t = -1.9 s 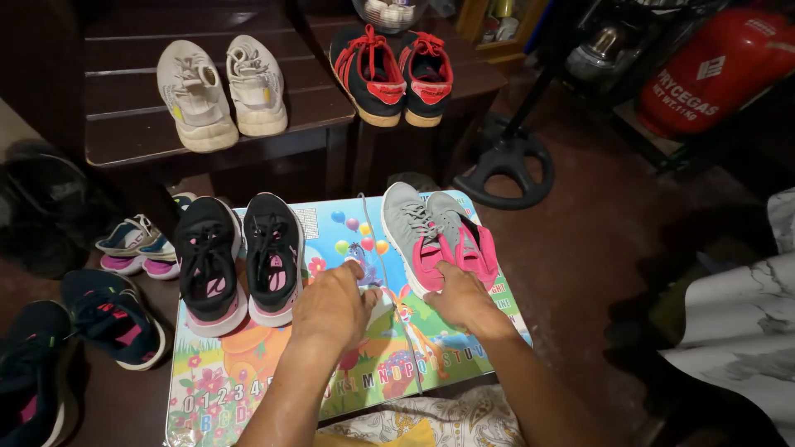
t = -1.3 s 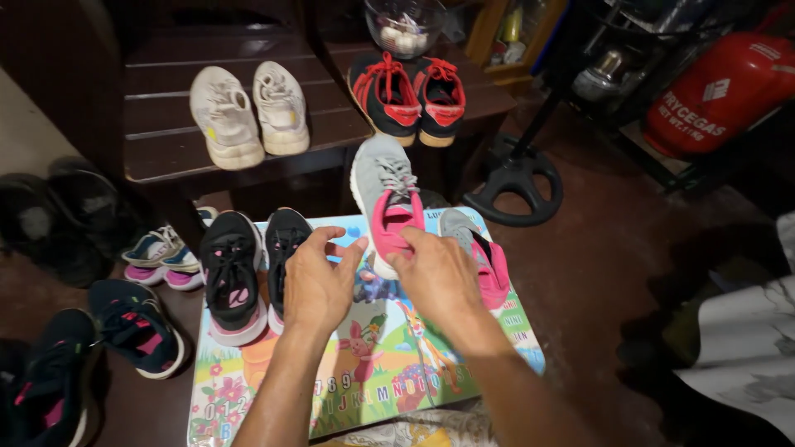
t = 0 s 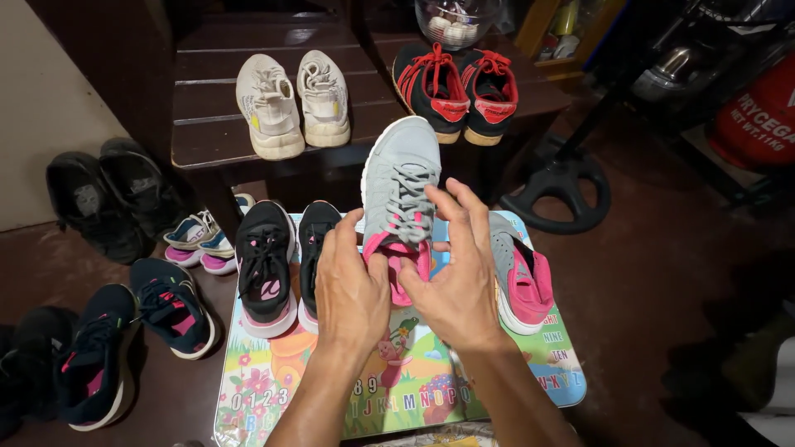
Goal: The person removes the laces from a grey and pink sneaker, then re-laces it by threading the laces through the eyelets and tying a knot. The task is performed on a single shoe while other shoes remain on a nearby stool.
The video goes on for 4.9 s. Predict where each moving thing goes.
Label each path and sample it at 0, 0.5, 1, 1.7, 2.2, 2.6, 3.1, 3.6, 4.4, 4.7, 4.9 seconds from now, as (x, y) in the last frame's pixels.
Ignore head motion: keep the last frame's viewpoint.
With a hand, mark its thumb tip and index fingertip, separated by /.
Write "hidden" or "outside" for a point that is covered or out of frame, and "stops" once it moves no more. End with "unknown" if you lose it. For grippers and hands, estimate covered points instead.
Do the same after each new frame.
grey and pink sneaker: (400, 211) (405, 225) (388, 223) (385, 214) (390, 212) (365, 192) (376, 201) (378, 199) (369, 198) (373, 205) (379, 204)
grey shoelace: (410, 202) (415, 220) (398, 208) (400, 205) (389, 212) (369, 200) (381, 201) (382, 203) (374, 215) (379, 206) (380, 211)
left hand: (375, 253)/(355, 209) (376, 259)/(364, 215) (374, 258)/(346, 219) (394, 254)/(381, 252) (378, 253)/(396, 256) (354, 234)/(352, 230) (357, 245)/(356, 232) (357, 238)/(356, 234) (339, 239)/(341, 237) (345, 240)/(347, 237) (349, 243)/(351, 239)
right hand: (402, 266)/(430, 194) (399, 260)/(423, 190) (403, 248)/(418, 210) (403, 244)/(416, 205) (406, 243)/(404, 222) (368, 260)/(372, 224) (357, 256)/(363, 223) (391, 233)/(390, 231) (476, 213)/(457, 227) (395, 237)/(402, 219) (380, 251)/(387, 230)

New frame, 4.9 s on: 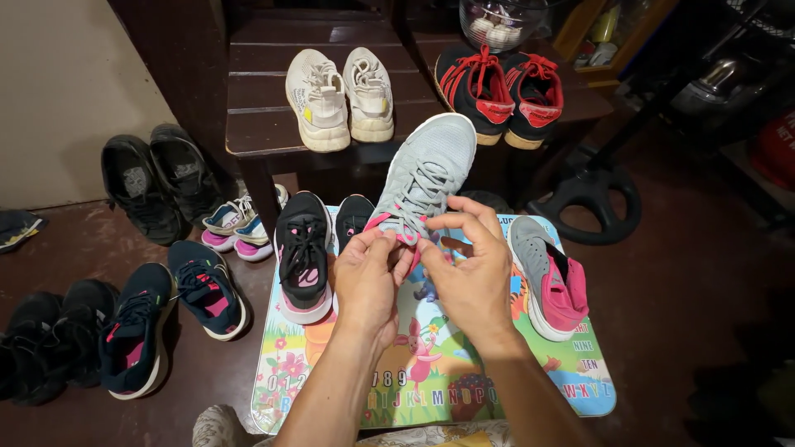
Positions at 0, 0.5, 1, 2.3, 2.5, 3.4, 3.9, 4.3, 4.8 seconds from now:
grey and pink sneaker: (419, 199) (412, 200) (405, 180) (388, 200) (397, 200) (408, 192) (384, 202) (390, 205) (398, 209)
grey shoelace: (420, 205) (411, 209) (409, 190) (392, 192) (401, 194) (418, 190) (397, 192) (398, 194) (405, 197)
left hand: (387, 235)/(389, 231) (381, 235)/(383, 233) (373, 229)/(375, 226) (365, 235)/(370, 234) (370, 235)/(373, 235) (389, 235)/(391, 231) (412, 235)/(379, 206) (390, 231)/(357, 190) (394, 246)/(366, 182)
right hand: (421, 244)/(429, 224) (413, 255)/(418, 248) (484, 233)/(479, 230) (415, 255)/(424, 246) (407, 266)/(420, 254) (415, 247)/(430, 234) (428, 236)/(445, 211) (435, 235)/(454, 197) (418, 239)/(446, 199)

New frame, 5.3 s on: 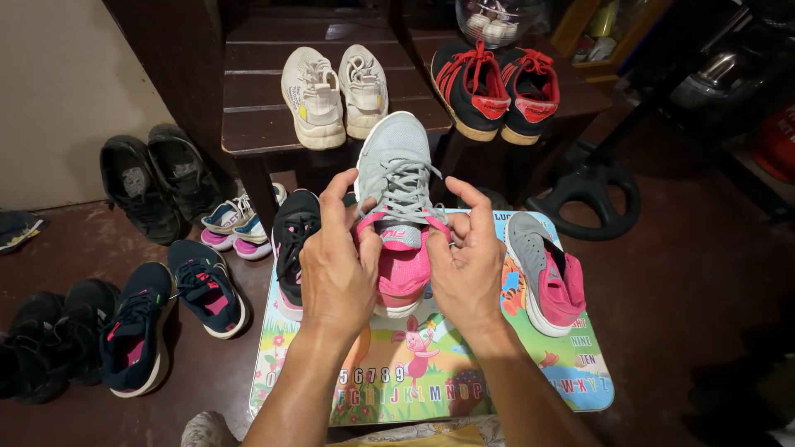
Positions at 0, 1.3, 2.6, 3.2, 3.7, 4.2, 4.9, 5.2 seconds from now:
grey and pink sneaker: (399, 211) (395, 202) (393, 202) (396, 200) (389, 196) (393, 201) (380, 202) (384, 194)
grey shoelace: (405, 192) (408, 194) (407, 196) (408, 195) (398, 190) (409, 194) (366, 175) (388, 181)
left hand: (366, 227)/(345, 170) (393, 235)/(342, 188) (383, 214)/(354, 192) (391, 218)/(352, 189) (369, 211)/(351, 197) (389, 213)/(349, 184) (329, 201)/(355, 202) (361, 210)/(346, 197)
right hand: (435, 227)/(451, 180) (412, 231)/(412, 208) (452, 216)/(453, 202) (416, 220)/(420, 216) (469, 202)/(462, 203) (412, 225)/(417, 213) (485, 203)/(475, 202) (469, 204)/(465, 201)

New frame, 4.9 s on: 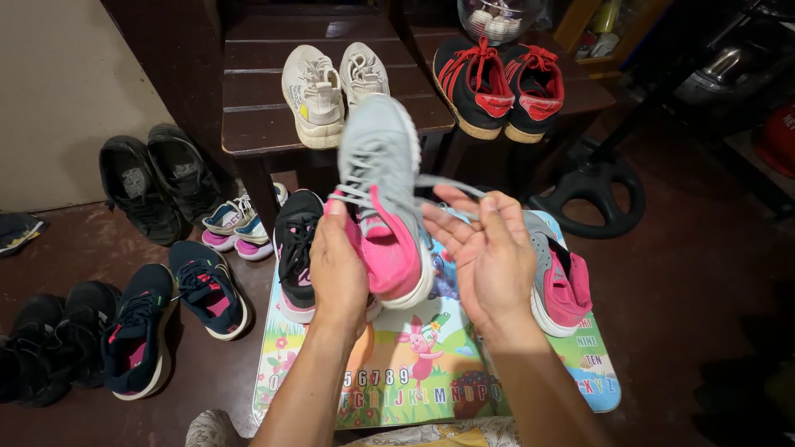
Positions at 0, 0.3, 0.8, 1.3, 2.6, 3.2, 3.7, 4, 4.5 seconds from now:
grey shoelace: (369, 174) (392, 180) (389, 175) (387, 175) (374, 186) (383, 192) (379, 184) (376, 184) (384, 192)
left hand: (332, 201)/(358, 202) (364, 209)/(349, 197) (368, 208)/(347, 193) (364, 208)/(341, 194) (400, 227)/(396, 214) (341, 208)/(334, 206) (402, 233)/(393, 206) (397, 229)/(389, 221) (323, 207)/(322, 211)
right hand: (490, 202)/(480, 201) (474, 203)/(469, 200) (451, 214)/(474, 190) (399, 237)/(421, 230) (418, 222)/(424, 218) (428, 220)/(433, 219) (421, 222)/(429, 221) (415, 224)/(423, 223) (425, 220)/(430, 220)

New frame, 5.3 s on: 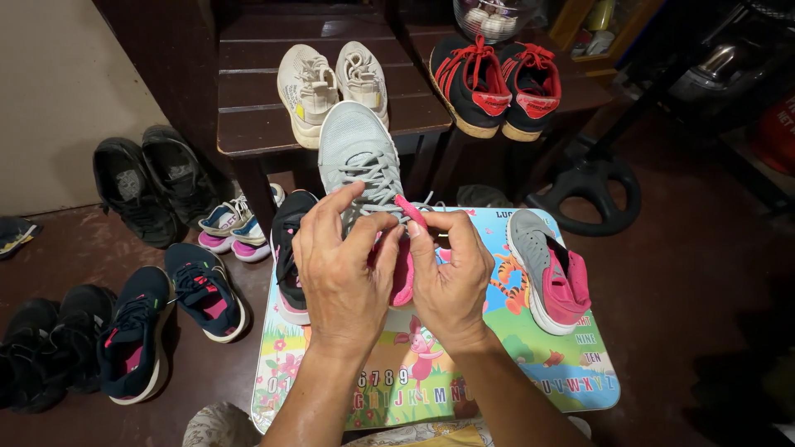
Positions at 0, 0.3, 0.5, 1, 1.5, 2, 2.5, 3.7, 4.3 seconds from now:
grey and pink sneaker: (371, 201) (368, 199) (381, 202) (403, 193) (372, 197) (374, 197) (395, 203) stops
grey shoelace: (375, 186) (368, 181) (381, 179) (407, 171) (377, 177) (381, 179) (409, 193) stops
left hand: (397, 234)/(389, 218) (391, 222)/(384, 212) (372, 209)/(365, 214) (320, 206)/(292, 204) (376, 213)/(327, 188) (357, 215)/(316, 181) (384, 224)/(336, 178) (383, 222)/(351, 183) (381, 219)/(339, 180)
right hand: (413, 224)/(422, 220) (410, 225)/(418, 220) (425, 219)/(430, 217) (449, 208)/(457, 207) (413, 224)/(423, 220) (409, 231)/(420, 221) (423, 222)/(431, 204) (442, 210)/(440, 205) (435, 218)/(454, 187)

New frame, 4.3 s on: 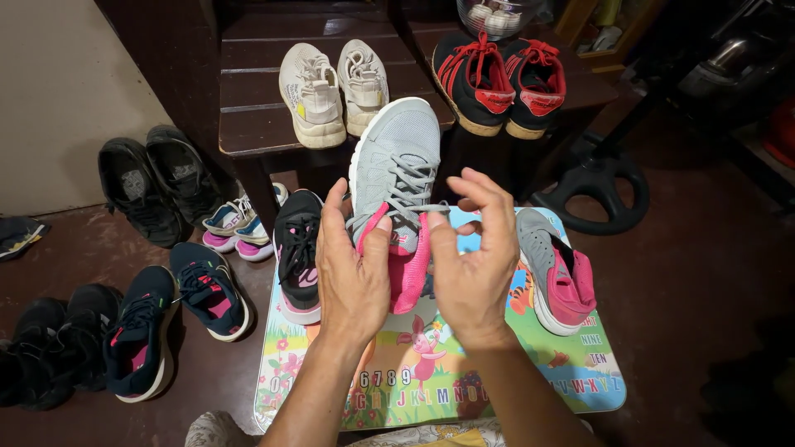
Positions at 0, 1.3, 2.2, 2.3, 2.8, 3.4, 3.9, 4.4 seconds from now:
left hand: (382, 220)/(340, 181) (365, 218)/(342, 185) (385, 225)/(338, 182) (390, 226)/(341, 184) (377, 221)/(346, 187) (375, 219)/(336, 184) (381, 223)/(334, 183) (392, 235)/(341, 182)
right hand: (436, 219)/(455, 188) (448, 208)/(442, 204) (413, 227)/(416, 207) (414, 229)/(417, 209) (430, 220)/(427, 216) (457, 213)/(472, 184) (422, 230)/(407, 211) (412, 235)/(410, 215)

